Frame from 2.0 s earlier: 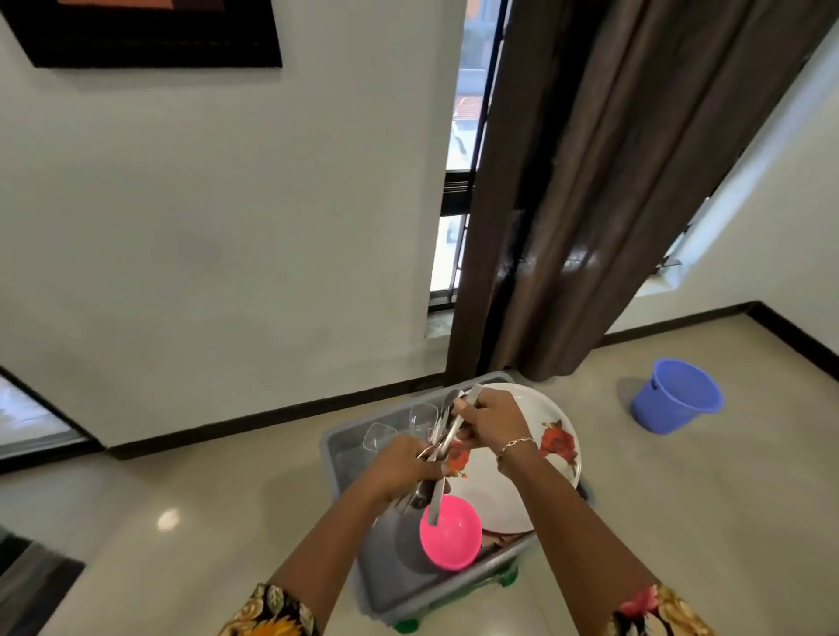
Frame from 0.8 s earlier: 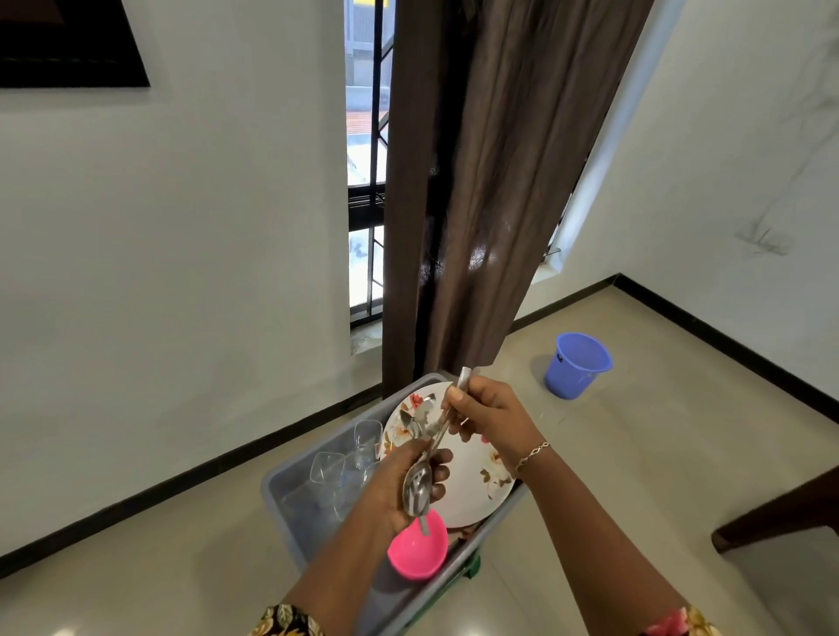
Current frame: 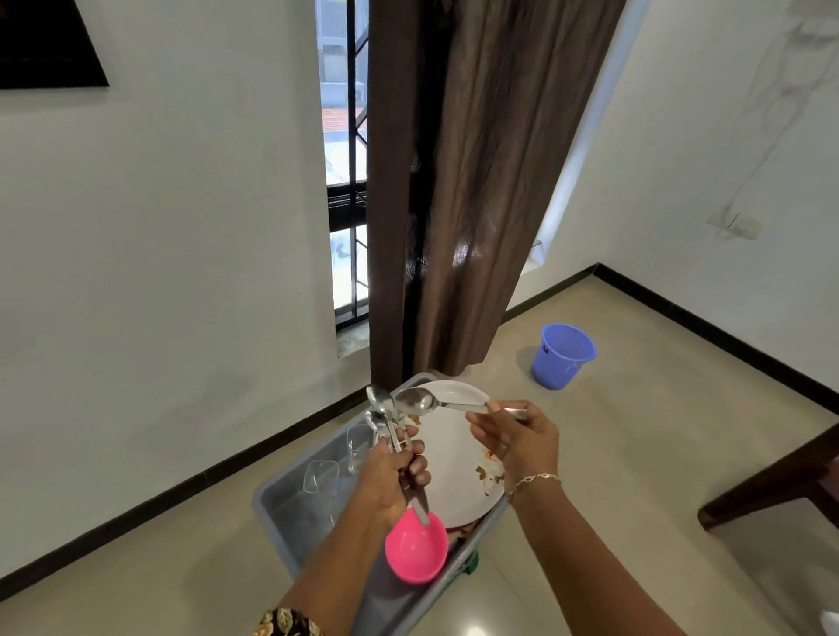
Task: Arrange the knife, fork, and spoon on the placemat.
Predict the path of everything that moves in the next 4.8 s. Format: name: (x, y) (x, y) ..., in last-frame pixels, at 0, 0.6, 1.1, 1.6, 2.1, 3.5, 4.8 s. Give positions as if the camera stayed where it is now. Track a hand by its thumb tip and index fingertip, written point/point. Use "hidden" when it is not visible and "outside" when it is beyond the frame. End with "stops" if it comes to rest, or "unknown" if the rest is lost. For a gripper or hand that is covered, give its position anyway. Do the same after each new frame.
steel spoon: (397, 449) (536, 503) outside hidden hidden hidden hidden
left hand: (411, 448)/(418, 433) (547, 476)/(565, 499) outside unknown
right hand: (487, 405)/(493, 409) (612, 565)/(602, 541) outside unknown

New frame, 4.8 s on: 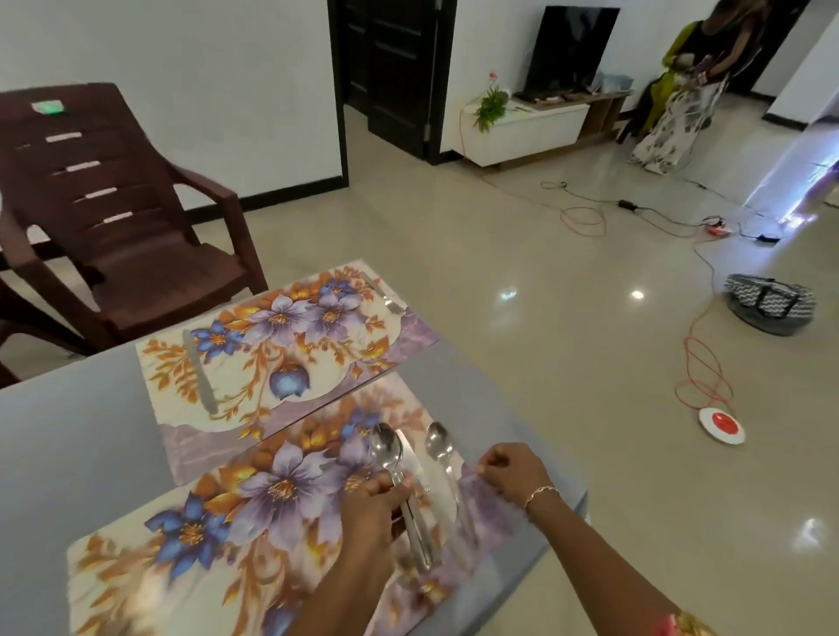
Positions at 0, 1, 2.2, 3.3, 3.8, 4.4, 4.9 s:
steel spoon: hidden (613, 293) (391, 177) (152, 285) (169, 373) (147, 391) (147, 391)
steel spoon: (399, 488) (599, 287) (392, 196) (257, 292) (220, 338) (23, 395) outside
left hand: (412, 483)/(408, 486) (602, 286)/(605, 286) (385, 202)/(386, 198) (255, 296)/(243, 290) (222, 342)/(210, 340) (21, 402)/(4, 398) outside
right hand: (481, 471)/(483, 475) (615, 298)/(618, 292) (395, 186)/(394, 182) (159, 287)/(155, 277) (153, 373)/(163, 362) (33, 396)/(31, 389) outside

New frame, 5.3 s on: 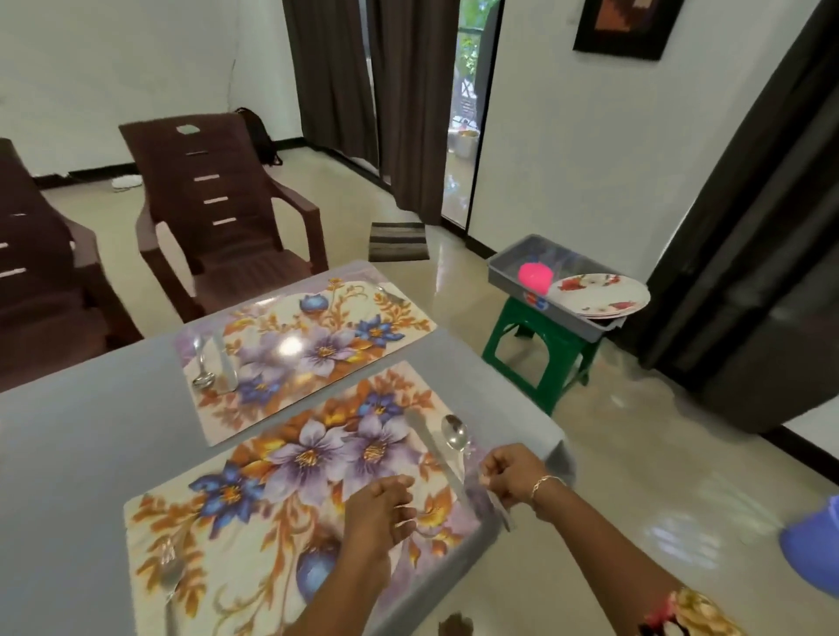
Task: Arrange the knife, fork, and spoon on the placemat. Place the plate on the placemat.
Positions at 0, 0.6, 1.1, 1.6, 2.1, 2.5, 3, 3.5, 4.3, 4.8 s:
steel spoon: (472, 466) (461, 430) stops
white plate with red roses: (598, 295) (598, 295) (598, 295) (598, 295) (598, 295) (598, 295) (601, 294) (602, 295) (638, 264) (613, 253)
left hand: (401, 494)/(411, 486) (446, 402)/(452, 398) (581, 324)/(587, 321) (588, 268)/(594, 268) (569, 256)/(572, 251) (570, 267)/(574, 260) (566, 295)/(552, 306) (570, 297)/(555, 304) (592, 275)/(588, 276) (568, 274)/(575, 275)
right hand: (494, 485)/(488, 483) (482, 446)/(491, 439) (625, 353)/(635, 349) (641, 298)/(643, 294) (633, 269)/(633, 268) (636, 260)/(637, 259) (626, 282)/(628, 286) (628, 287)/(629, 286) (662, 252)/(655, 254) (613, 235)/(603, 235)

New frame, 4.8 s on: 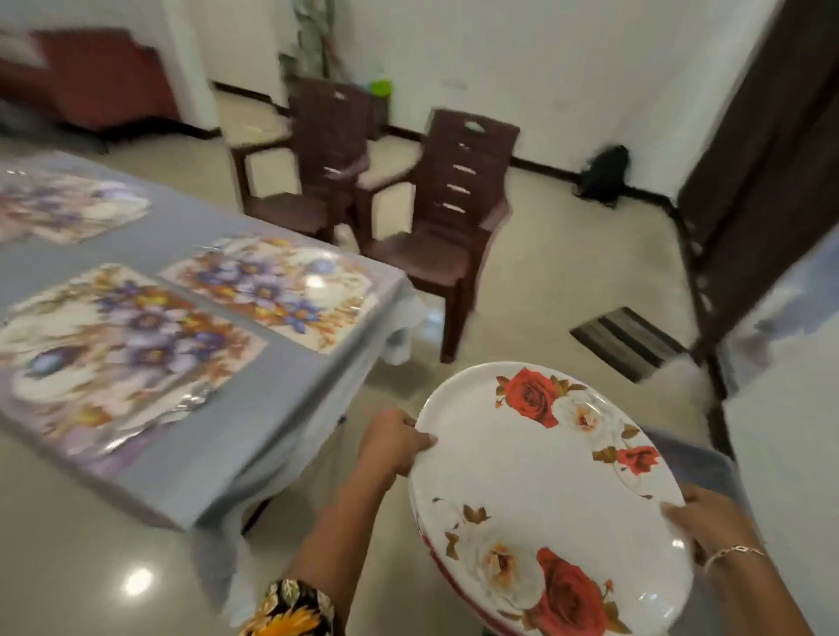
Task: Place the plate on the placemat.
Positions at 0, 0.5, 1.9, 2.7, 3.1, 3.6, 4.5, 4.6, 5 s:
white plate with red roses: (551, 505) (251, 431) (105, 376) (115, 384) (98, 359) outside outside outside outside
left hand: (434, 438)/(419, 441) (54, 444)/(22, 457) outside outside outside outside outside outside outside
right hand: (664, 517)/(653, 499) (343, 386)/(341, 374) (173, 325)/(172, 320) (164, 331)/(190, 332) (154, 296)/(165, 299) outside outside outside outside

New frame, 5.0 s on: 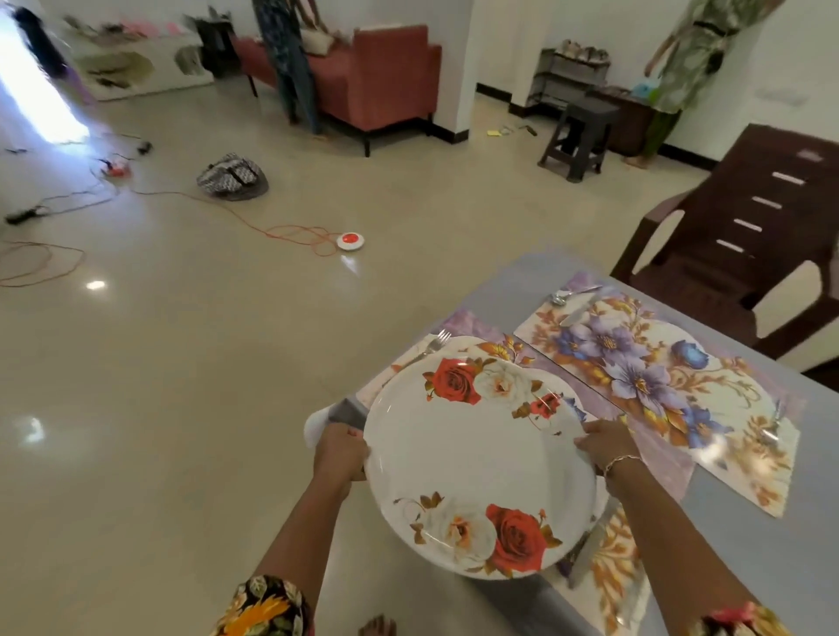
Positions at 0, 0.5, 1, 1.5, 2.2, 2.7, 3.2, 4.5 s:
white plate with red roses: (480, 466) (476, 452) (499, 435) stops
left hand: (356, 451)/(364, 445) (389, 398)/(384, 393) (684, 551)/(679, 535) outside outside outside outside outside
right hand: (577, 442)/(575, 435) (593, 452)/(590, 443) outside/(776, 633) outside outside outside unknown

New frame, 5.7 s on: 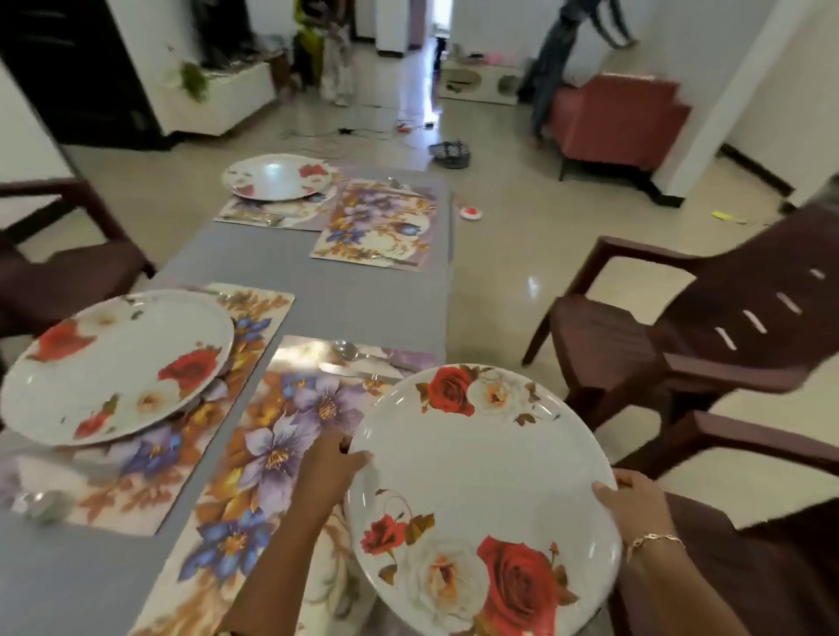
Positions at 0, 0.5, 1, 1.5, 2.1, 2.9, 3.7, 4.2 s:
white plate with red roses: (482, 511) (419, 493) (382, 496) (385, 494) (437, 356) (446, 226) (416, 219) (416, 208)
left hand: (366, 455)/(352, 462) (294, 542)/(278, 556) (269, 563)/(261, 582) (268, 571)/(257, 605) (330, 398)/(333, 405) (386, 237)/(389, 236) (371, 237)/(376, 239) (409, 267)/(411, 264)
right hand: (593, 483)/(596, 480) (486, 421)/(485, 414) (438, 420)/(437, 400) (436, 413)/(447, 409) (471, 300)/(480, 300) (472, 208)/(477, 201) (430, 205)/(434, 202) (408, 226)/(399, 219)

